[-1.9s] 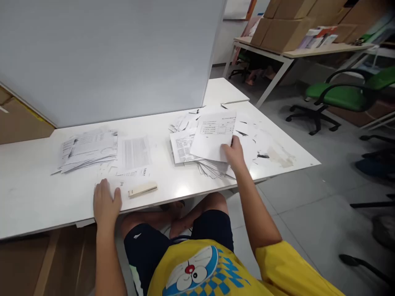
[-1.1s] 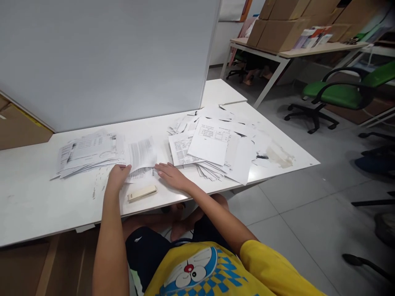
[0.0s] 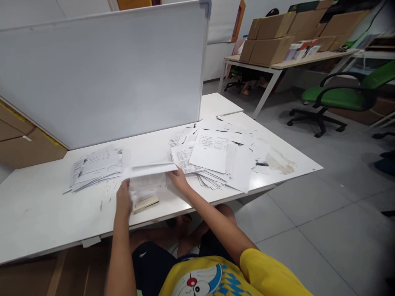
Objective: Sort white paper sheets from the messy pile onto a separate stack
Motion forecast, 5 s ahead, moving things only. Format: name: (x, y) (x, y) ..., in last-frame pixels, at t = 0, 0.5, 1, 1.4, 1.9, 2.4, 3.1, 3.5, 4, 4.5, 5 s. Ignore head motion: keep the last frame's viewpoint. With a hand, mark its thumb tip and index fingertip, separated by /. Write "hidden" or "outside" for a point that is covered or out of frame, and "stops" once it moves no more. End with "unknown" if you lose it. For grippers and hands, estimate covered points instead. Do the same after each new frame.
white sheets with dense text: (151, 173) (155, 164) (155, 171) (155, 166) (160, 163) (172, 176) (170, 184) (173, 184) (188, 193) (186, 195) (183, 199)
right hand: (165, 171)/(164, 170) (170, 168)/(173, 160) (170, 169)/(172, 161) (170, 167)/(173, 159) (177, 162)/(177, 154) (189, 179)/(189, 172) (188, 183)/(187, 172) (189, 184)/(190, 178) (193, 205)/(193, 201) (179, 205)/(183, 216) (174, 210)/(178, 222)

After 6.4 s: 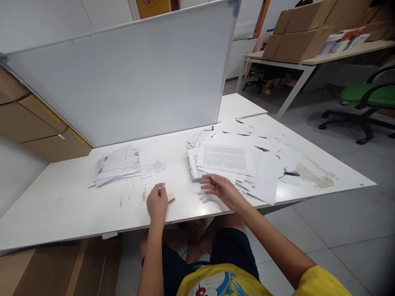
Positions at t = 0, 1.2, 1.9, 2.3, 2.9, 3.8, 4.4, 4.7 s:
white printed form sheets: (118, 162) (124, 164) (119, 164) (123, 166) (131, 168) (139, 171) (150, 174) (152, 175)
left hand: (160, 186)/(163, 186) (142, 175)/(143, 176) (135, 174)/(129, 171) (138, 175)/(132, 170) (140, 175)/(138, 170) (136, 176)/(137, 171) (137, 176)/(136, 171) (129, 177)/(122, 175)
right hand: (210, 174)/(203, 177) (171, 169)/(170, 169) (162, 182)/(160, 173) (161, 183)/(157, 171) (161, 182)/(157, 170) (174, 168)/(173, 159) (171, 169)/(173, 162) (166, 175)/(166, 163)

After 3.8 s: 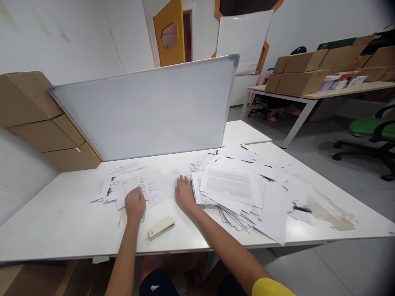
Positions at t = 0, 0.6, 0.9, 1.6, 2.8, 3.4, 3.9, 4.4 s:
white printed form sheets: (144, 188) (154, 193) (156, 194) (161, 193) (163, 180) (165, 182) (167, 183) (168, 177)
left hand: (141, 193)/(142, 188) (141, 193)/(141, 188) (133, 193)/(127, 190) (156, 205)/(145, 193) (155, 195)/(135, 187) (159, 181)/(145, 179) (160, 184)/(146, 180) (160, 185)/(150, 177)
right hand: (178, 189)/(178, 179) (175, 189)/(178, 182) (169, 195)/(171, 183) (164, 180)/(169, 175) (165, 172)/(162, 168) (176, 178)/(181, 170) (175, 178)/(180, 172) (179, 175)/(182, 171)

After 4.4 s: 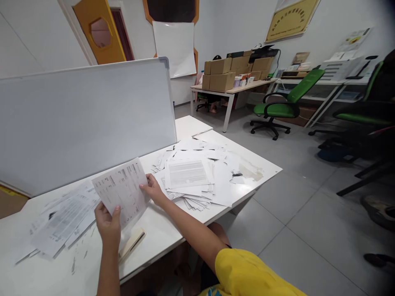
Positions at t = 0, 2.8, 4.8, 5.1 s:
white printed form sheets: (123, 193) (170, 227) (190, 163) (198, 161)
cream stapler: (131, 244) (141, 232) hidden hidden
left hand: (118, 205)/(104, 201) (144, 230)/(140, 224) unknown
right hand: (138, 186)/(142, 181) (166, 245)/(161, 226) (190, 177)/(190, 173) (196, 165)/(198, 160)

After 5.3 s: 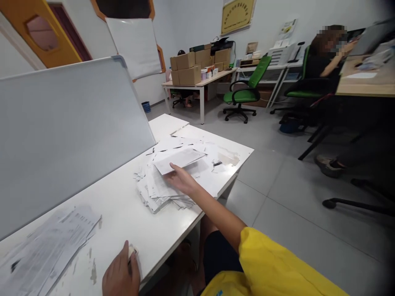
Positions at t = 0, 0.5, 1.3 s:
white printed form sheets: (179, 160) (179, 173) (179, 173)
cream stapler: (131, 253) (117, 283) (117, 283)
left hand: (133, 255)/(127, 240) (80, 273)/(63, 270) (41, 295)/(38, 281)
right hand: (169, 166)/(168, 166) (153, 219)/(150, 219) (86, 251)/(84, 248)

